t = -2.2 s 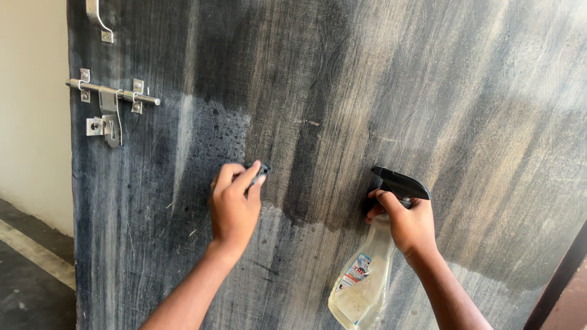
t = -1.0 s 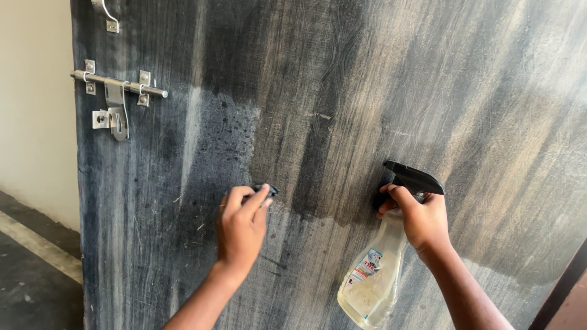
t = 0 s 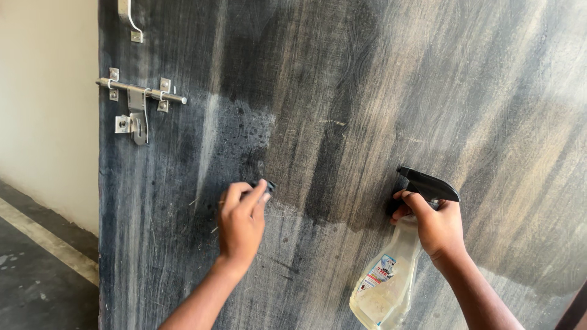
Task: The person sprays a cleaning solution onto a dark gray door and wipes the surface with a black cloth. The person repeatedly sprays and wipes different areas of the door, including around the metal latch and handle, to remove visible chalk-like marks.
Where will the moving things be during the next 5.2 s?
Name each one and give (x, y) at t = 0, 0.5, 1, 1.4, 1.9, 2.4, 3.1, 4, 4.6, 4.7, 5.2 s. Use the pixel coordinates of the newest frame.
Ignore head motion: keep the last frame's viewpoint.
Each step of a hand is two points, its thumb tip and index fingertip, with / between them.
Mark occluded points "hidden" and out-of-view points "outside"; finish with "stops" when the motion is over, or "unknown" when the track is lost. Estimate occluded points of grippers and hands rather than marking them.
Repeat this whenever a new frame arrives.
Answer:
clear spray bottle with black trigger: (401, 252) (394, 257) (393, 255) (395, 255) (369, 260) (295, 276) (292, 303) (329, 247) (328, 243) stops
small black cloth: (260, 188) (255, 140) (246, 126) (271, 138) (231, 160) (225, 182) (215, 180) (272, 172) (263, 181) (268, 197) (261, 177)
left hand: (267, 194)/(265, 182) (261, 148)/(261, 135) (257, 137)/(256, 125) (275, 147)/(277, 135) (233, 169)/(238, 156) (219, 192)/(231, 182) (214, 191)/(222, 183) (268, 184)/(277, 173) (263, 191)/(273, 180) (266, 201)/(276, 190) (265, 182)/(272, 174)
right hand: (407, 193)/(399, 197) (403, 197)/(395, 201) (400, 197)/(393, 202) (399, 198)/(392, 202) (376, 195)/(371, 207) (315, 217)/(313, 232) (304, 246)/(309, 259) (340, 183)/(339, 191) stops

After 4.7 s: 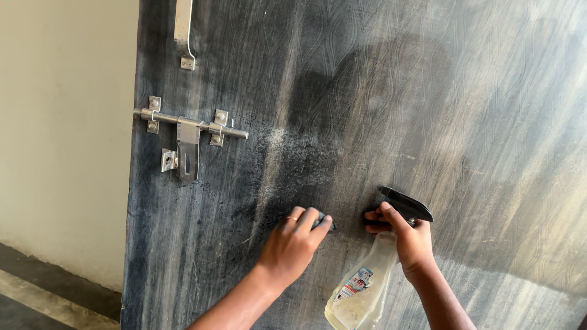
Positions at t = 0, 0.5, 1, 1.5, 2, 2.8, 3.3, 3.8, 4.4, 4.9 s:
small black cloth: (321, 221) (314, 203) (325, 193) (326, 184) (326, 172) (295, 118) (275, 116) (265, 121) (241, 160) (243, 172)
left hand: (319, 225)/(329, 214) (319, 208)/(325, 199) (328, 196)/(335, 187) (328, 188)/(336, 179) (327, 175)/(334, 168) (299, 130)/(301, 120) (273, 125)/(280, 118) (264, 131)/(271, 123) (245, 167)/(243, 160) (251, 182)/(247, 172)

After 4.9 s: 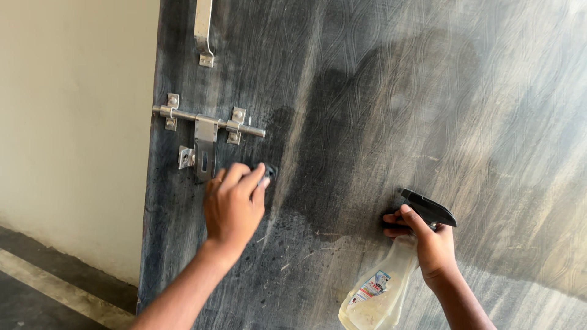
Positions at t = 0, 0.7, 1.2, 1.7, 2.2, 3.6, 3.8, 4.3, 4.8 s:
small black cloth: (260, 172) (306, 207) (305, 217) (323, 225) (348, 229) (237, 182) (269, 198) (261, 204) (243, 178)
left hand: (267, 182)/(264, 172) (312, 213)/(313, 206) (310, 220)/(314, 215) (325, 225)/(332, 219) (351, 231)/(358, 223) (243, 189)/(243, 178) (270, 204)/(271, 198) (264, 208)/(266, 200) (250, 183)/(245, 172)

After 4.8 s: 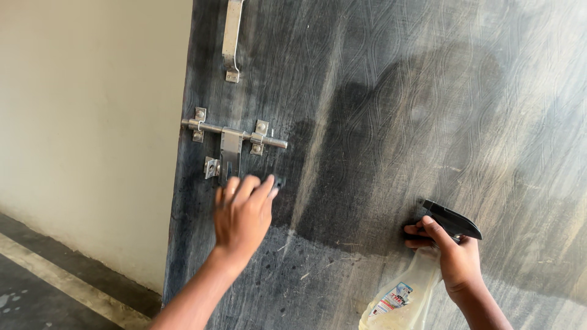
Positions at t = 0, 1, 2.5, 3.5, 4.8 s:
small black cloth: (268, 185) (253, 184) (203, 192) (184, 175) (229, 201)
left hand: (275, 190)/(270, 179) (261, 193)/(256, 182) (212, 203)/(209, 191) (194, 183)/(201, 172) (231, 209)/(228, 196)

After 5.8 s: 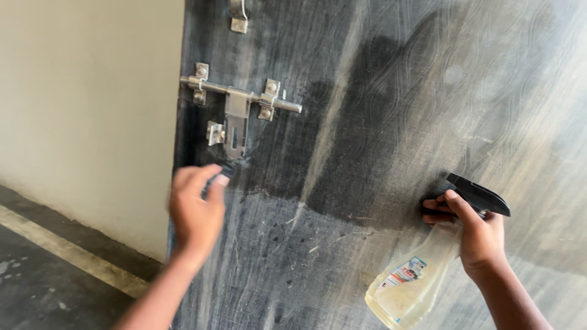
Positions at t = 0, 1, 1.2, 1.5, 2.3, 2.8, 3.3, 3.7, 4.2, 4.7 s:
clear spray bottle with black trigger: (433, 250) (435, 252) (435, 251) (436, 252) (429, 251) (430, 253) (434, 250) (437, 249) (431, 251) (364, 304)
small black cloth: (215, 178) (173, 173) (183, 195) (189, 185) (238, 211) (240, 215) (254, 213) (251, 197) (273, 208) (273, 189)
left hand: (219, 180)/(215, 171) (182, 172)/(172, 167) (192, 195)/(183, 190) (196, 184)/(186, 180) (246, 211)/(238, 205) (247, 215)/(239, 209) (263, 215)/(255, 210) (258, 194)/(252, 191) (277, 210)/(273, 202) (272, 194)/(271, 187)
right hand: (451, 194)/(443, 199) (451, 195)/(442, 200) (450, 195)/(443, 200) (450, 195)/(443, 201) (447, 194)/(440, 200) (447, 195)/(439, 201) (448, 187)/(441, 193) (444, 183)/(435, 191) (442, 186)/(433, 186) (387, 249)/(374, 246)

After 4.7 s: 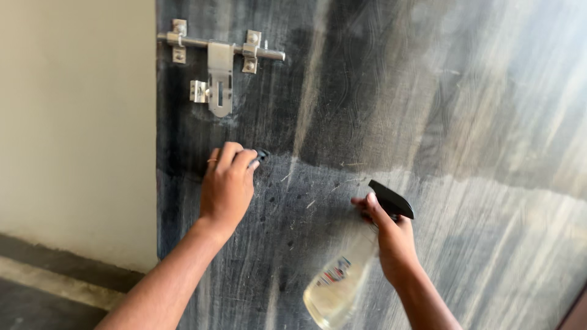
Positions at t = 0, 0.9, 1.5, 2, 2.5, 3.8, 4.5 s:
clear spray bottle with black trigger: (356, 253) (343, 271) (348, 269) (352, 265) (356, 263) (341, 287) (334, 297)
small black cloth: (257, 159) (283, 162) (252, 156) (285, 142) (290, 143) (316, 256) (339, 232)
left hand: (256, 163)/(255, 156) (279, 168)/(280, 165) (252, 163)/(251, 156) (283, 146)/(284, 144) (288, 149)/(287, 146) (327, 249)/(328, 237) (343, 289)/(341, 258)
right hand: (369, 197)/(358, 201) (352, 231)/(351, 215) (347, 236)/(346, 222) (346, 237)/(345, 223) (346, 237)/(346, 222) (334, 259)/(334, 233) (317, 265)/(326, 240)

